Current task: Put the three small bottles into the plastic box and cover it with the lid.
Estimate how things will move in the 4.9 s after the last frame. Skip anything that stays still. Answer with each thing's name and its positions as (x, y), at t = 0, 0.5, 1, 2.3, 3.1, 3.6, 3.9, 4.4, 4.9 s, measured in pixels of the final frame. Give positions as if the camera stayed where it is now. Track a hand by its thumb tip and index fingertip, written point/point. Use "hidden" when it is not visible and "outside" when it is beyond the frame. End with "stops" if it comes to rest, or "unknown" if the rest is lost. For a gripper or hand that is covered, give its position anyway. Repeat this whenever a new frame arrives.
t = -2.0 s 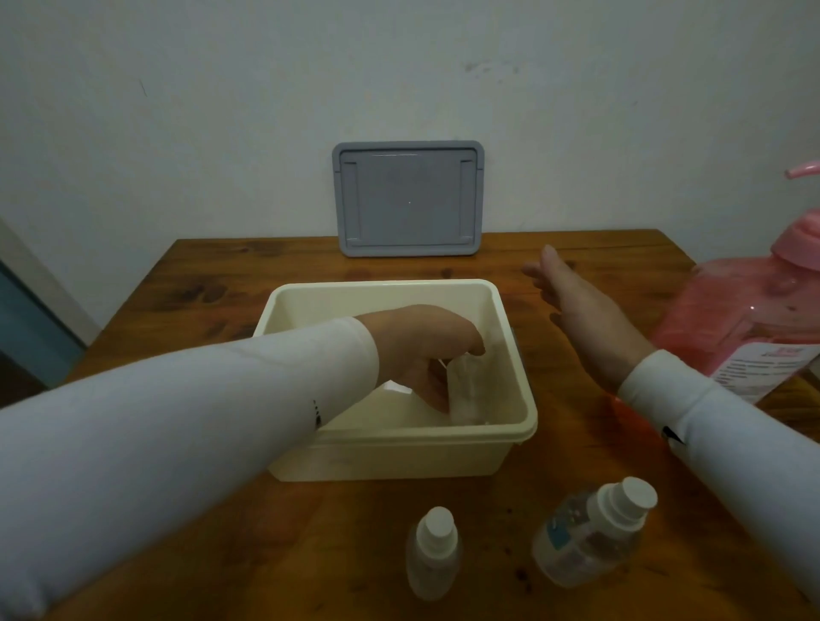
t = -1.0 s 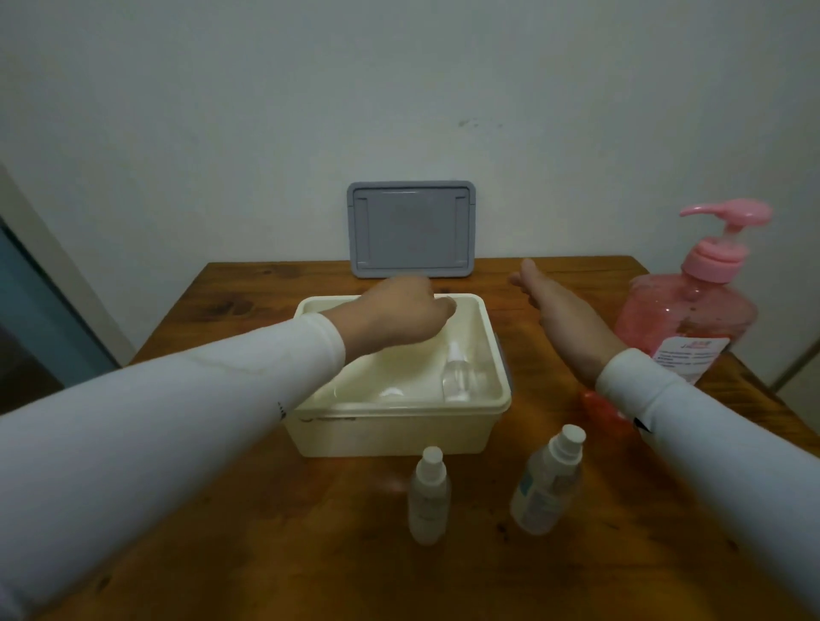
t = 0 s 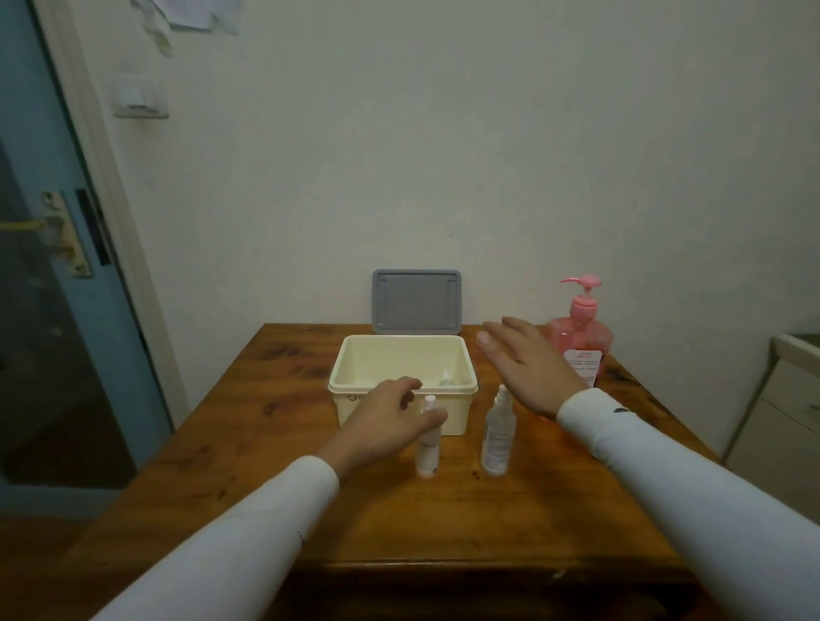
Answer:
small spray bottle with white label: (428, 442) (428, 440) (420, 361) (428, 395) (427, 392) (427, 383) stops
left hand: (446, 404)/(423, 375) (441, 434)/(437, 410) (433, 344)/(426, 331) (433, 387)/(426, 392) (433, 373)/(419, 383) (437, 345)/(421, 349) (459, 333)/(451, 319) (516, 437)/(501, 400) (518, 429)/(506, 403)
right hand: (482, 335)/(483, 320) (488, 340)/(489, 325) (485, 326)/(486, 316) (463, 327)/(467, 324) (467, 330)/(469, 327) (471, 324)/(472, 320) (484, 324)/(485, 318) (506, 342)/(505, 332) (516, 344)/(515, 334)

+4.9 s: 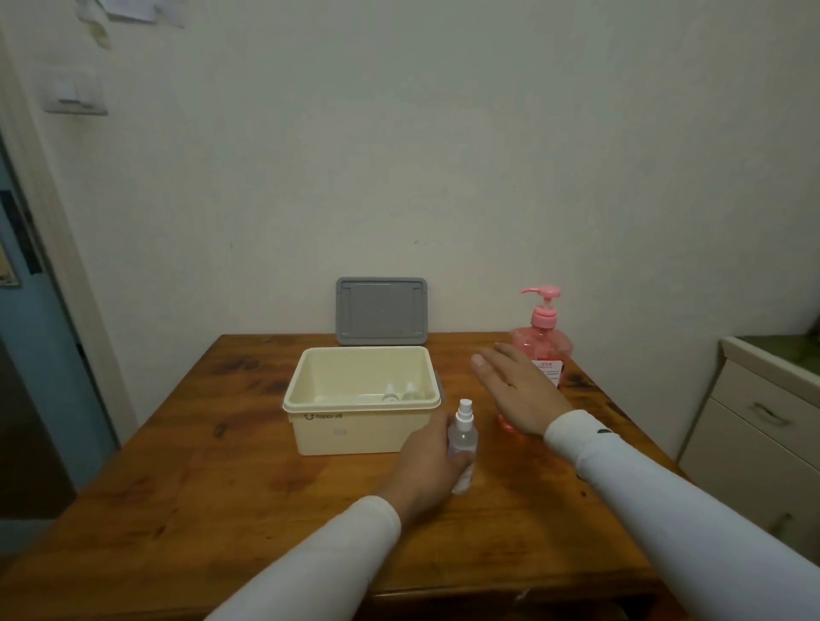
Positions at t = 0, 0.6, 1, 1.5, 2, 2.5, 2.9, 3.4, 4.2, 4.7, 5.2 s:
small spray bottle with blue printed label: (461, 448) (425, 387) (362, 343) (364, 394) (369, 408) stops
left hand: (478, 445)/(467, 417) (436, 376)/(425, 354) (371, 326)/(362, 319) (375, 382)/(366, 385) (376, 399)/(367, 404) (378, 394)/(369, 405) (376, 387)/(360, 399) (372, 388)/(359, 395) (364, 325)/(355, 339) (345, 295)/(330, 298) (353, 305)/(340, 306)
right hand: (475, 358)/(475, 346) (468, 352)/(467, 342) (454, 347)/(456, 338) (445, 350)/(449, 343) (437, 349)/(441, 343) (436, 351)/(440, 346) (437, 352)/(441, 348) (438, 352)/(441, 347) (431, 333)/(434, 330) (422, 296)/(426, 300) (418, 292)/(423, 301)

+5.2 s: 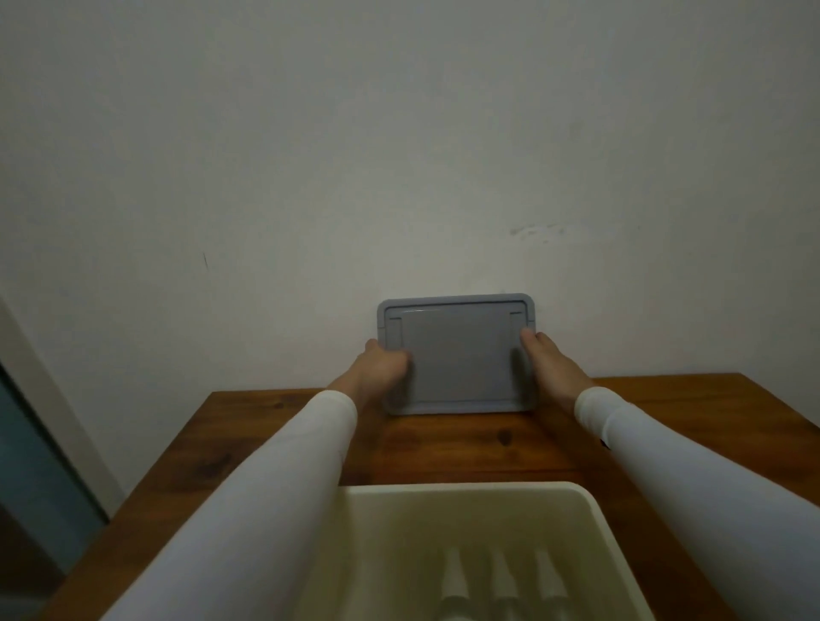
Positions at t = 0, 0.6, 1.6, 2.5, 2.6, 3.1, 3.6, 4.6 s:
gray plastic lid: (457, 355) (451, 322) outside stops
left hand: (407, 352)/(386, 349) (382, 316)/(370, 310) (290, 577)/(301, 561) outside/(327, 512) outside/(351, 520) outside/(368, 531) outside/(255, 551) outside/(321, 597)
right hand: (525, 324)/(526, 333) (543, 276)/(517, 291) (692, 611)/(615, 534) outside/(590, 510) outside/(574, 520) outside/(564, 534) outside/(678, 537) outside/(593, 586)

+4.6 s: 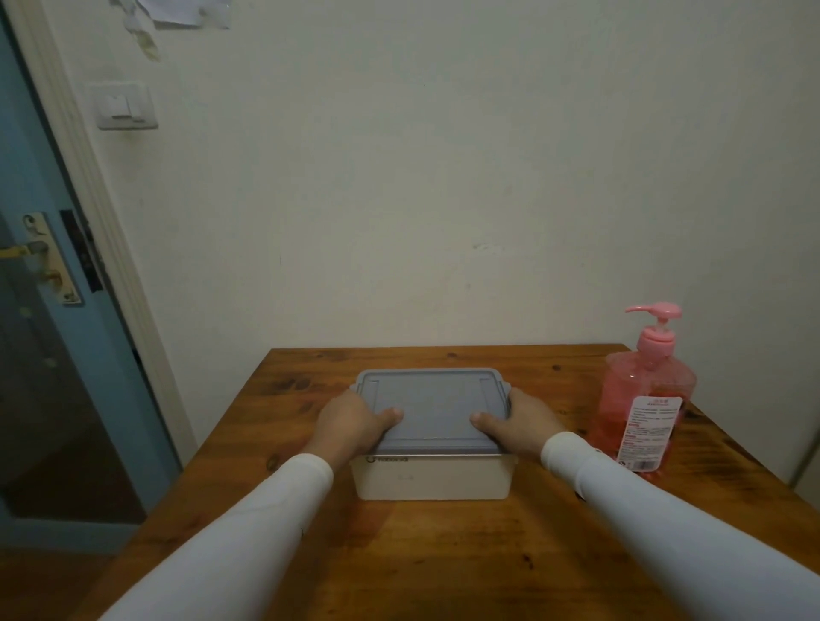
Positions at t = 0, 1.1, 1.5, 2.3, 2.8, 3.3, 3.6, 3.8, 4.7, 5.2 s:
gray plastic lid: (430, 408) (431, 400) (428, 371) (420, 330) (420, 324) stops
cream plastic box: (432, 465) (434, 456) (431, 426) (423, 374) (422, 364) (422, 359) stops
left hand: (399, 406)/(369, 407) (403, 460)/(380, 382) (406, 420)/(383, 355) (402, 368)/(384, 321) (403, 359)/(386, 316) (404, 360)/(387, 313) (403, 334)/(387, 301) (405, 318)/(387, 294) (444, 333)/(418, 306) (456, 338)/(431, 315)
right hand: (470, 413)/(490, 398) (466, 460)/(484, 383) (459, 420)/(475, 358) (442, 364)/(458, 323) (442, 356)/(455, 319) (442, 354)/(461, 314) (447, 352)/(471, 314) (457, 350)/(480, 308) (628, 348)/(712, 312) (601, 388)/(682, 346)

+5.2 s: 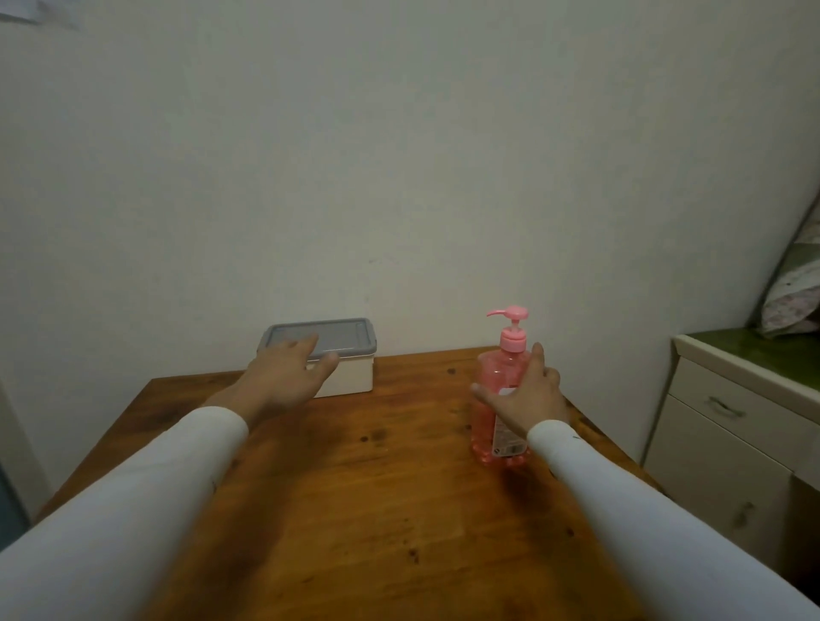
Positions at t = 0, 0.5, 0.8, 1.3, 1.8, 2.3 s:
large pink pump bottle: (505, 401) (483, 374) (443, 338) (412, 318) (397, 321) (397, 320)
left hand: (337, 350)/(316, 330) (327, 342)/(310, 326) (318, 331)/(302, 316) (308, 320)/(297, 307) stops
right hand: (471, 385)/(533, 342) (453, 353)/(492, 327) (417, 319)/(454, 297) (389, 303)/(422, 287) (377, 306)/(406, 290) (375, 310)/(415, 284)

